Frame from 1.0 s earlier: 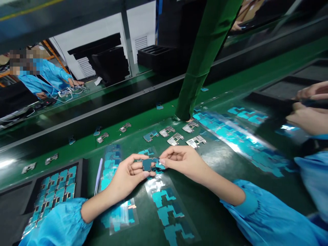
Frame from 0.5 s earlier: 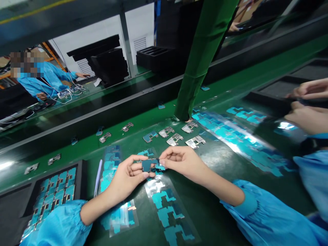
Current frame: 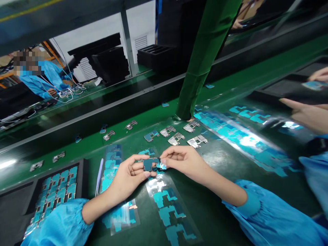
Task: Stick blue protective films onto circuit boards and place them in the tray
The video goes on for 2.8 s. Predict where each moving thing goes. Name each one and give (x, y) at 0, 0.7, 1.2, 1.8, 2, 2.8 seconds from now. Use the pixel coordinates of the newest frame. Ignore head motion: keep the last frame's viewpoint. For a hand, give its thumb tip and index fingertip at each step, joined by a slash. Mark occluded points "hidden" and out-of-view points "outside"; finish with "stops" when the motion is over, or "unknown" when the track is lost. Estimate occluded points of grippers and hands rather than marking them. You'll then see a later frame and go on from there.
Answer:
small circuit board: (153, 165) (153, 165) (152, 166) (152, 164) (152, 164) (149, 173)
blue protective film: (153, 165) (153, 165) (152, 166) (151, 163) (151, 164) (150, 171)
left hand: (154, 173)/(148, 160) (154, 172)/(149, 160) (153, 172)/(148, 160) (153, 174)/(148, 159) (150, 167)/(147, 160) (151, 169)/(147, 174)
right hand: (161, 163)/(162, 162) (160, 162)/(161, 162) (160, 163)/(162, 163) (155, 162)/(155, 159) (152, 164)/(154, 165) (153, 174)/(148, 168)

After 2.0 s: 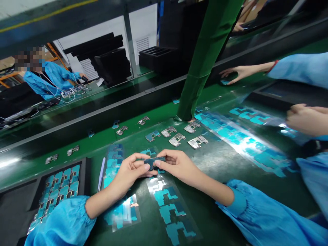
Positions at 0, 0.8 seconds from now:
small circuit board: (153, 163) (151, 171)
blue protective film: (152, 163) (152, 170)
left hand: (151, 166)/(149, 159) (153, 168)/(149, 173)
right hand: (154, 163)/(156, 164) (154, 173)/(150, 167)

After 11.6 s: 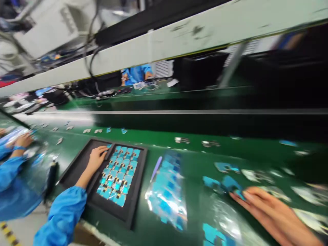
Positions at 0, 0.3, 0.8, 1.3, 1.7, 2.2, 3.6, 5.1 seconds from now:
small circuit board: (182, 141) (182, 141) (186, 139) (206, 165) (218, 181) (219, 183) (221, 182) (144, 154)
blue protective film: (233, 187) (238, 184) (239, 180) (249, 166) (231, 178) (229, 181) (230, 181) (144, 154)
left hand: (107, 152)/(110, 150) (108, 151)/(110, 149) (189, 145)/(186, 136) (216, 167)/(210, 156) (233, 188)/(227, 171) (233, 191)/(225, 170) (232, 190)/(224, 173) (142, 153)/(142, 152)
right hand: (247, 190)/(245, 195) (254, 190)/(251, 192) (260, 186)/(257, 189) (268, 175)/(261, 178) (247, 183)/(249, 188) stops

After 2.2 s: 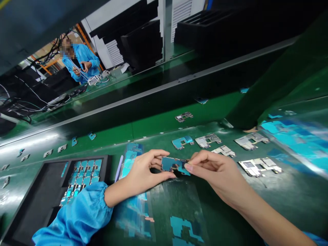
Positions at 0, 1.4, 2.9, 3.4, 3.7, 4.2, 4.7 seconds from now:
small circuit board: (174, 167) (173, 167) (95, 168) (64, 169) (66, 175) (58, 174) (58, 174)
blue protective film: (174, 166) (175, 166) (92, 169) (63, 169) (65, 175) (58, 174) (58, 174)
left hand: (178, 178)/(169, 156) (177, 176)/(169, 160) (84, 172)/(89, 168) (62, 175)/(60, 172) (63, 180)/(62, 173) (83, 188)/(82, 168) (176, 218)/(177, 210)

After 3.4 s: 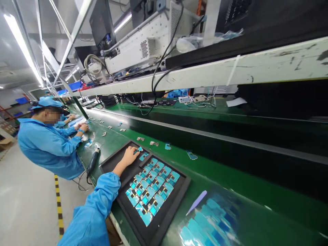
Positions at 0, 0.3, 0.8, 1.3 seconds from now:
small circuit board: (140, 149) (140, 154) (148, 154) (148, 154)
blue protective film: (140, 149) (140, 154) (148, 154) (148, 154)
left hand: (139, 152)/(138, 150) (139, 156)/(139, 152) (178, 185)/(182, 169) outside

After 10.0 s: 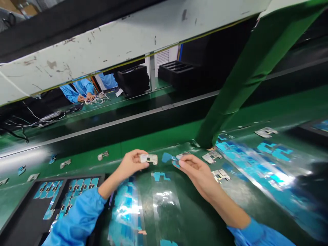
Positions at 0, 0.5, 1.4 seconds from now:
small circuit board: (149, 159) (158, 170) (158, 171)
blue protective film: (170, 159) (158, 170) (159, 173)
left hand: (146, 163)/(144, 155) (157, 177)/(155, 164) (159, 181)/(156, 166)
right hand: (180, 163)/(181, 163) (165, 170)/(167, 170) (164, 171)/(166, 171)

